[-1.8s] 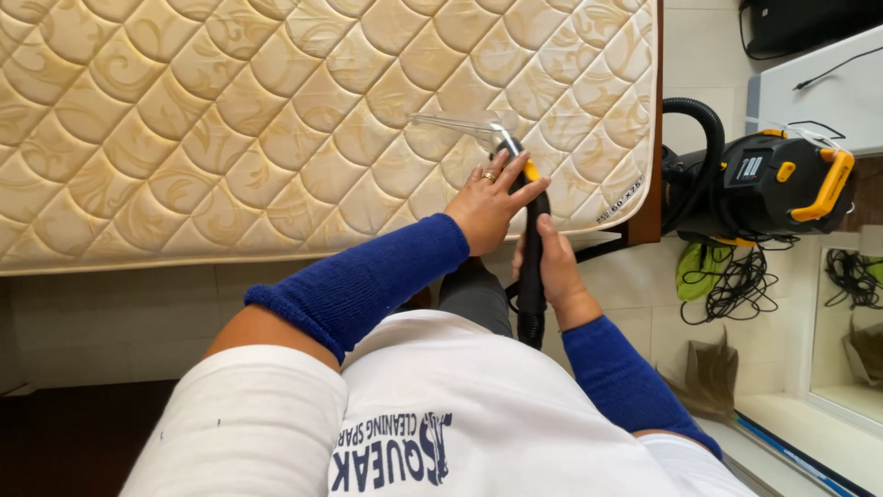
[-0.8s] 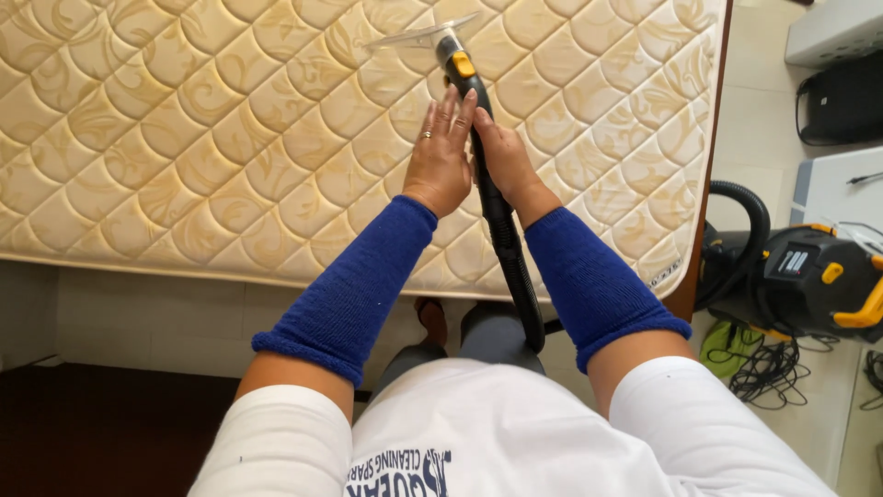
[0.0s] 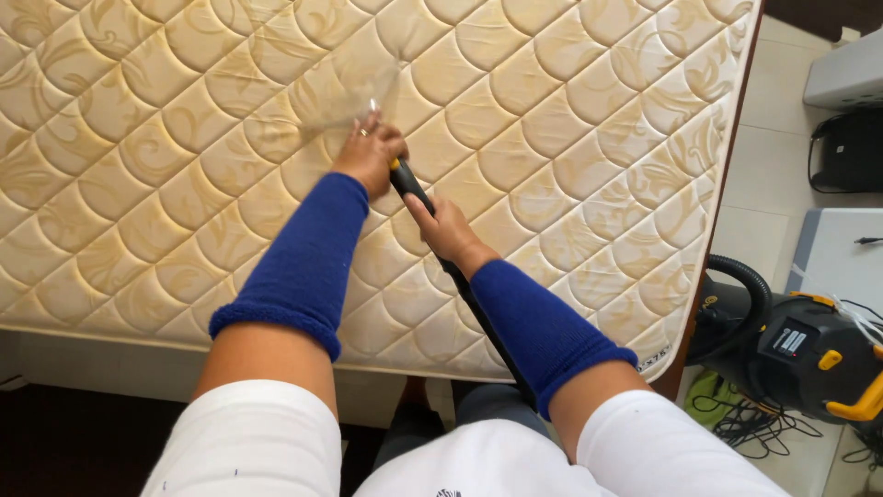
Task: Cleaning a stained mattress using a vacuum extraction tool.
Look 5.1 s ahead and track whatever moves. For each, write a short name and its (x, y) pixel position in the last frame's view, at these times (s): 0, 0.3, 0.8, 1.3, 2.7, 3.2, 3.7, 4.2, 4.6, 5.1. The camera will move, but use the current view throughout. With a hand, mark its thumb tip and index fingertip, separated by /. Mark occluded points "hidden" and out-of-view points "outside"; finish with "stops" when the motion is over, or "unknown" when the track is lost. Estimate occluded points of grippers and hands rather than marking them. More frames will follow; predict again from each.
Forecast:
black extraction wand with clear nozzle and hose: (397, 168) (446, 252) (509, 370) (395, 187) (538, 372) (514, 81) (496, 117) (569, 261) (620, 338) (569, 60)
left hand: (390, 162)/(403, 155) (431, 252)/(454, 245) (491, 364)/(516, 363) (383, 176)/(398, 170) (517, 377)/(542, 367) (499, 69)/(514, 65) (481, 128)/(496, 123) (557, 254)/(568, 257) (609, 307)/(614, 310) (558, 46)/(561, 53)
right hand: (406, 200)/(422, 225) (457, 285)/(464, 300) (519, 404)/(521, 414) (410, 222)/(418, 237) (553, 410)/(554, 421) (526, 104)/(529, 138) (516, 140)/(520, 163) (580, 288)/(581, 304) (623, 353)/(617, 360) (581, 75)/(573, 108)

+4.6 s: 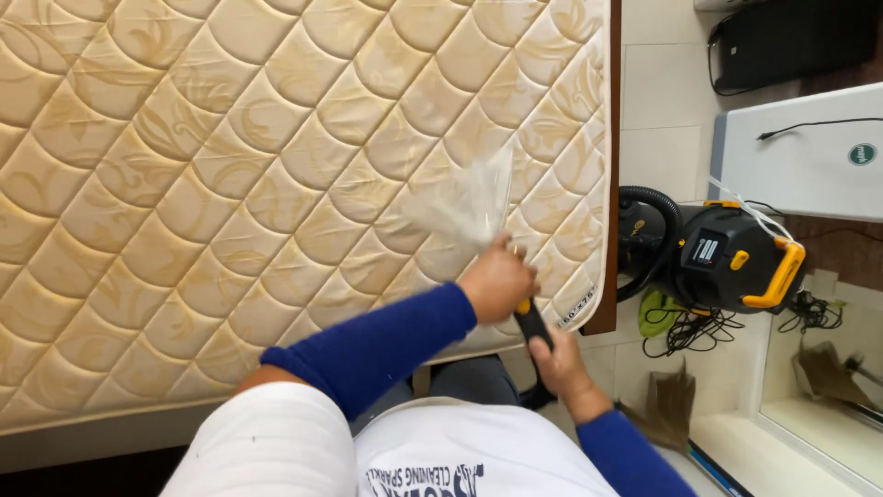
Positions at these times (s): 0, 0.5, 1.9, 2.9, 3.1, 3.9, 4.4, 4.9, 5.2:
black extraction wand with clear nozzle and hose: (524, 308) (419, 36) (590, 128) (570, 136) (576, 180) (696, 123) outside outside outside
left hand: (508, 281)/(514, 283) (409, 21)/(414, 28) (583, 117)/(594, 116) (565, 123)/(576, 121) (571, 165)/(579, 164) (581, 206)/(600, 142) (397, 225)/(404, 194) stops
right hand: (528, 322)/(528, 327) (429, 53)/(435, 87) (594, 158)/(585, 181) (571, 153)/(560, 180) (576, 197)/(566, 221) (714, 177)/(668, 214) outside outside outside/(740, 31)

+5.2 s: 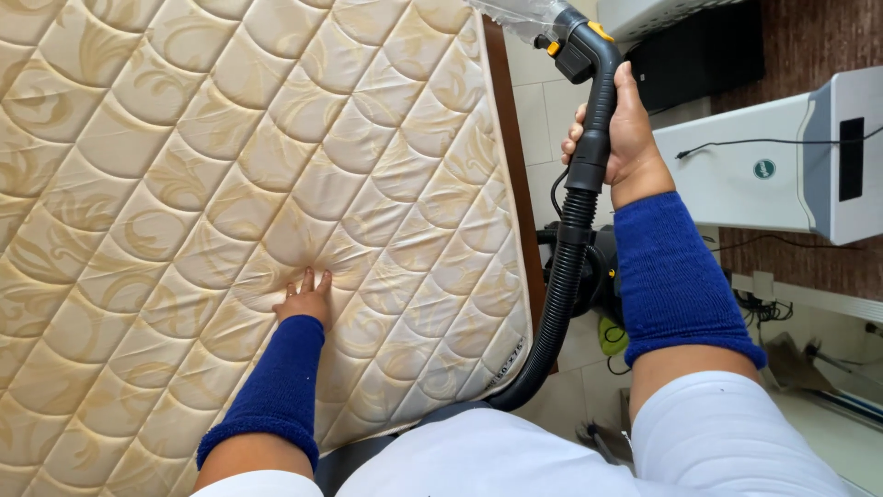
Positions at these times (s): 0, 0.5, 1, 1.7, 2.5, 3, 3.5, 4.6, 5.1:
black extraction wand with clear nozzle and hose: (599, 41) (598, 59) (617, 169) (601, 345) (594, 394) (609, 411) (608, 454) outside outside
left hand: (318, 298)/(327, 270) (318, 305)/(326, 269) (317, 303)/(326, 267) (375, 411)/(371, 373) (571, 439)/(609, 416) (585, 466)/(626, 438) outside/(625, 482) outside outside
right hand: (636, 60)/(588, 114) (625, 68)/(578, 119) (650, 187)/(605, 230) (630, 369)/(592, 400) (612, 432)/(576, 450) (628, 448)/(593, 464) (630, 492)/outside outside outside

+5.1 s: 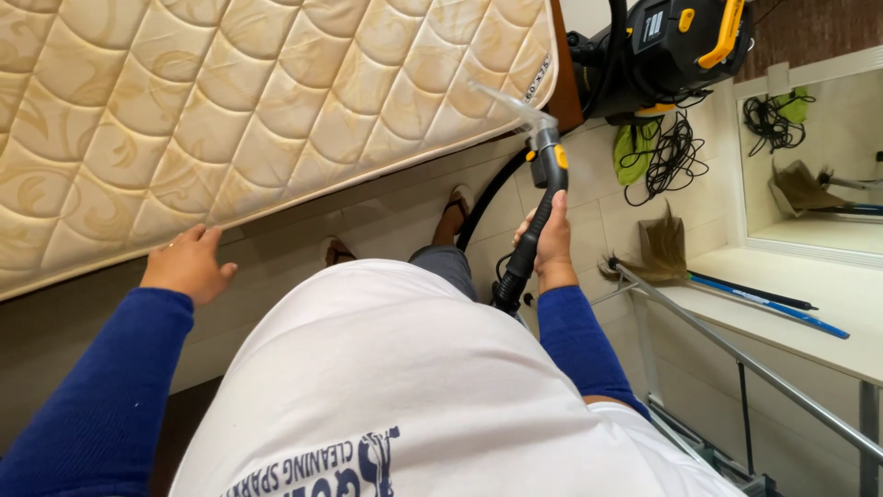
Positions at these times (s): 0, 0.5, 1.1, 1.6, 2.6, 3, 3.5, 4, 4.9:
black extraction wand with clear nozzle and hose: (557, 159) (479, 182) (418, 207) (261, 207) (444, 128) (528, 99) outside outside (575, 113)
left hand: (232, 268)/(213, 227) (189, 315)/(162, 277) (208, 321)/(188, 284) (218, 288)/(178, 229) (434, 138)/(445, 118) (516, 116)/(528, 89) (476, 35)/outside (359, 164)/(332, 129) (558, 118)/(574, 101)
right hand: (567, 192)/(534, 218) (496, 219)/(473, 249) (443, 246)/(435, 274) (303, 236)/(329, 237) (477, 129)/(479, 122) (560, 99)/(561, 98) outside/(532, 29) outside/(434, 40) (599, 134)/(601, 152)

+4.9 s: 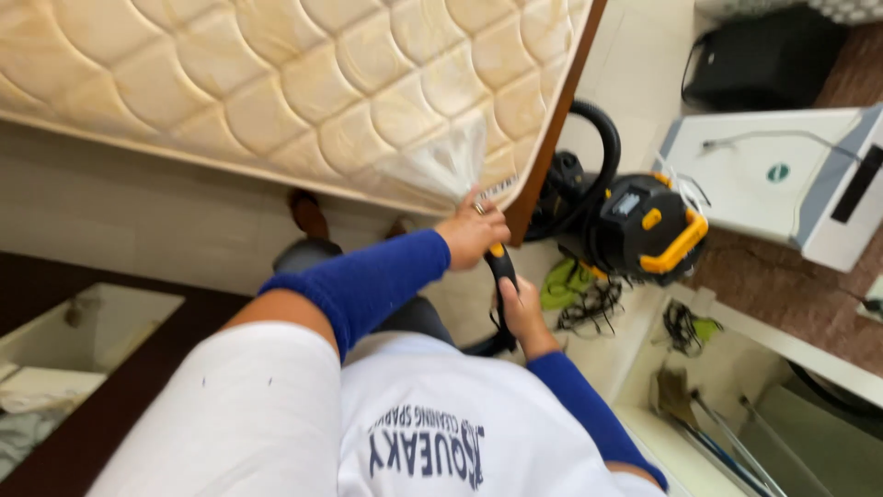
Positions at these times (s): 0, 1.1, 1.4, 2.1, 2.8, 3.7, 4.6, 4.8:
black extraction wand with clear nozzle and hose: (497, 251) (487, 226) (500, 257) (368, 88) (536, 197) (398, 171) (636, 29) (609, 67)
left hand: (478, 247)/(501, 241) (479, 221)/(496, 214) (483, 250)/(507, 244) (353, 90)/(374, 89) (520, 192)/(536, 191) (388, 168)/(405, 162) (507, 286)/(501, 244) (448, 291)/(435, 258)
right hand: (504, 285)/(501, 298) (486, 249)/(478, 267) (496, 278)/(492, 292) (396, 117)/(414, 129) (553, 223)/(557, 230) (428, 197)/(442, 194) (645, 58)/(614, 103) (617, 92)/(584, 137)

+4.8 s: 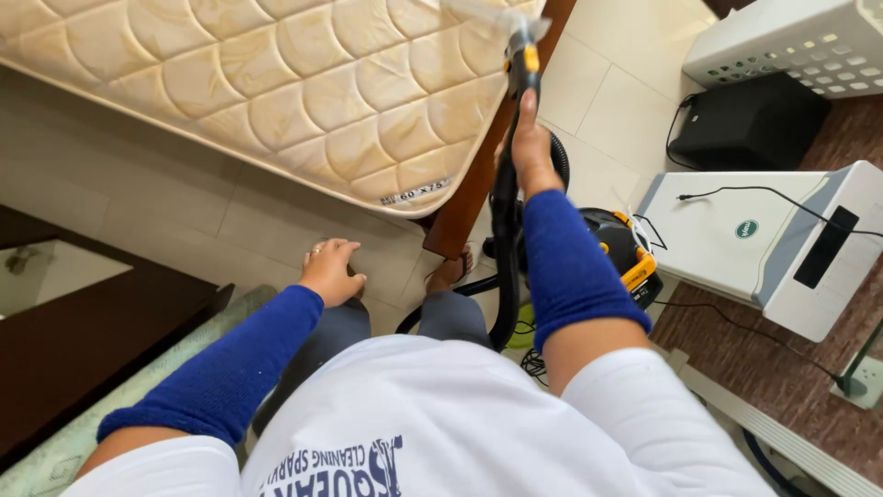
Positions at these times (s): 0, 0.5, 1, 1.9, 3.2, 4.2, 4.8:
black extraction wand with clear nozzle and hose: (528, 62) (430, 188) (406, 54) outside outside outside outside
black and yellow vacuum canister: (617, 255) (617, 255) (617, 255) (651, 221) hidden hidden (780, 92)
left hand: (361, 276)/(355, 242) (403, 236)/(402, 222) (419, 69)/(430, 92) outside/(505, 3) outside outside outside
right hand: (534, 86)/(510, 134) (436, 227)/(425, 252) (467, 161)/(485, 133) (647, 252)/(665, 245) outside outside outside

